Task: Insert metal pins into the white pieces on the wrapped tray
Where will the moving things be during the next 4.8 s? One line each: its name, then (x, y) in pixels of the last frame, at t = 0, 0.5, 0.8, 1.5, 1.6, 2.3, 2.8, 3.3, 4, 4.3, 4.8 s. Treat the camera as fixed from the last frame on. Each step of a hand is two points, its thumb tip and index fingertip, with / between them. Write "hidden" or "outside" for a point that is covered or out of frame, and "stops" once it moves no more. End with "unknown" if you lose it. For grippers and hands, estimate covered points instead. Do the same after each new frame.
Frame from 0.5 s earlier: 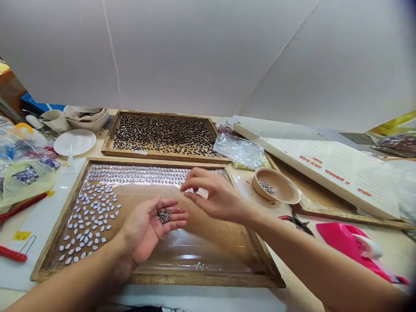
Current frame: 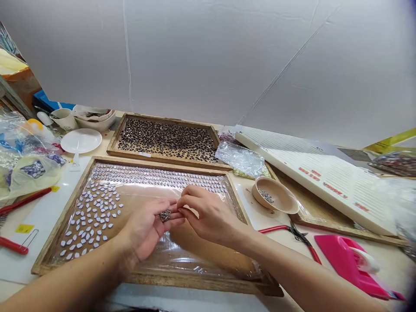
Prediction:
bunch of small metal pins: (165, 215) (166, 226) (168, 229) (170, 230) (170, 231) (170, 225) (170, 220) (169, 226) (168, 222) (169, 220) (173, 227)
left hand: (174, 203)/(182, 202) (186, 210)/(186, 218) (188, 212)/(186, 222) (181, 224)/(187, 221) (181, 224)/(187, 222) (180, 213)/(184, 208) (180, 209)/(188, 205) (181, 216)/(185, 213) (176, 205)/(184, 209) (178, 212)/(190, 207) (185, 223)/(195, 215)
right hand: (184, 207)/(180, 212) (185, 208)/(183, 215) (187, 213)/(184, 215) (197, 177)/(196, 180) (196, 177)/(195, 180) (195, 186)/(189, 183) (183, 208)/(181, 212) (196, 181)/(194, 184) (196, 182)/(192, 183) (186, 200)/(180, 204) (179, 213)/(170, 218)

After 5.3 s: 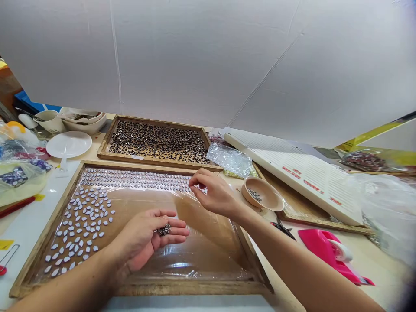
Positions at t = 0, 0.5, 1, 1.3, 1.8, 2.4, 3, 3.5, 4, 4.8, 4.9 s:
bunch of small metal pins: (164, 230) (162, 230) (162, 228) (161, 226) (161, 227) (164, 240) (163, 237) (165, 236) stops
left hand: (174, 219)/(177, 214) (170, 215)/(176, 217) (169, 215)/(176, 214) (162, 205)/(175, 209) (164, 207)/(174, 209) (180, 223)/(184, 231) (173, 228)/(180, 225) (175, 228)/(181, 224) (174, 228)/(185, 223) (180, 226)/(181, 220) (181, 225)/(181, 220)
right hand: (194, 188)/(190, 190) (190, 183)/(190, 187) (193, 185)/(185, 185) (175, 213)/(166, 216) (171, 214)/(162, 216) (182, 219)/(178, 223) (189, 188)/(187, 190) (189, 187)/(187, 190) (178, 218)/(170, 221) (197, 188)/(194, 189) (194, 188)/(191, 190)

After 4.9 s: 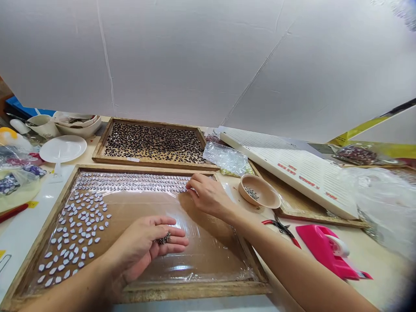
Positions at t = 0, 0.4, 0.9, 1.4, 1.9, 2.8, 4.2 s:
left hand: (178, 228)/(178, 222) (176, 226)/(178, 224) (163, 212)/(176, 219) (158, 208)/(171, 212) (172, 217)/(177, 221) (169, 222)/(176, 223) (171, 228)/(180, 222)
right hand: (191, 188)/(188, 191) (188, 187)/(188, 192) (186, 199)/(179, 198) (164, 221)/(158, 226) (172, 213)/(171, 220) (191, 175)/(188, 178) (171, 218)/(167, 222)

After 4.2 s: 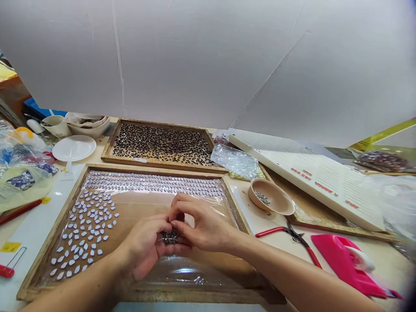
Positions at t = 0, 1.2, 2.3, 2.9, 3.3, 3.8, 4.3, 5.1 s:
bunch of small metal pins: (170, 237) (170, 241) (168, 237) (168, 236) (168, 232) (165, 228) (167, 227) hidden
left hand: (180, 230)/(188, 225) (185, 228)/(183, 223) (177, 217)/(181, 223) (175, 216)/(180, 223) (172, 214)/(181, 218) (168, 209)/(180, 212) (174, 213)/(182, 214) (189, 229)/(178, 224)
right hand: (179, 220)/(176, 224) (199, 178)/(195, 178) (196, 182)/(195, 187) (194, 183)/(194, 187) (189, 200)/(182, 199) (170, 225)/(163, 226) (178, 220)/(174, 222) (181, 226)/(178, 230)

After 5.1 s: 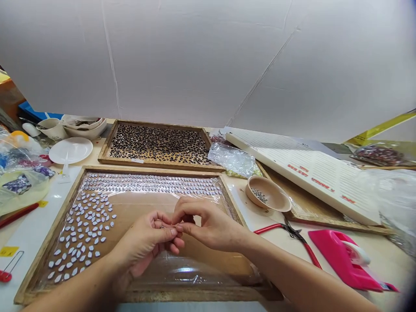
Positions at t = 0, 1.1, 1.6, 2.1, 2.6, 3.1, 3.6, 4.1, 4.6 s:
bunch of small metal pins: hidden (163, 242) (163, 239) (163, 232) stops
left hand: (184, 228)/(174, 224) (177, 220)/(177, 230) (176, 219)/(176, 228) (165, 211)/(180, 216) (164, 212)/(170, 214) (165, 210)/(177, 215) (169, 213)/(179, 215) (175, 217)/(180, 221) (177, 223)/(178, 221)
right hand: (177, 226)/(174, 230) (195, 181)/(194, 183) (197, 182)/(193, 183) (173, 220)/(167, 224) (161, 220)/(158, 223) (175, 213)/(171, 216) (174, 217)/(169, 219) (175, 219)/(172, 221) (193, 200)/(189, 203)

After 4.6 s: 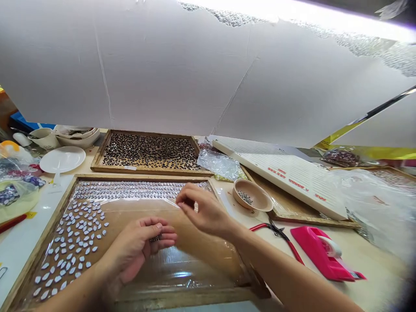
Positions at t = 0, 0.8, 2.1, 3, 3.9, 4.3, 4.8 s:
left hand: (168, 227)/(169, 225) (164, 222)/(166, 224) (154, 215)/(166, 218) (174, 232)/(173, 239) (170, 233)/(173, 234) (168, 231)/(171, 232) (165, 232)/(172, 231)
right hand: (182, 204)/(179, 207) (188, 190)/(186, 194) (169, 226)/(161, 227) (181, 231)/(177, 232) (188, 192)/(187, 196) stops

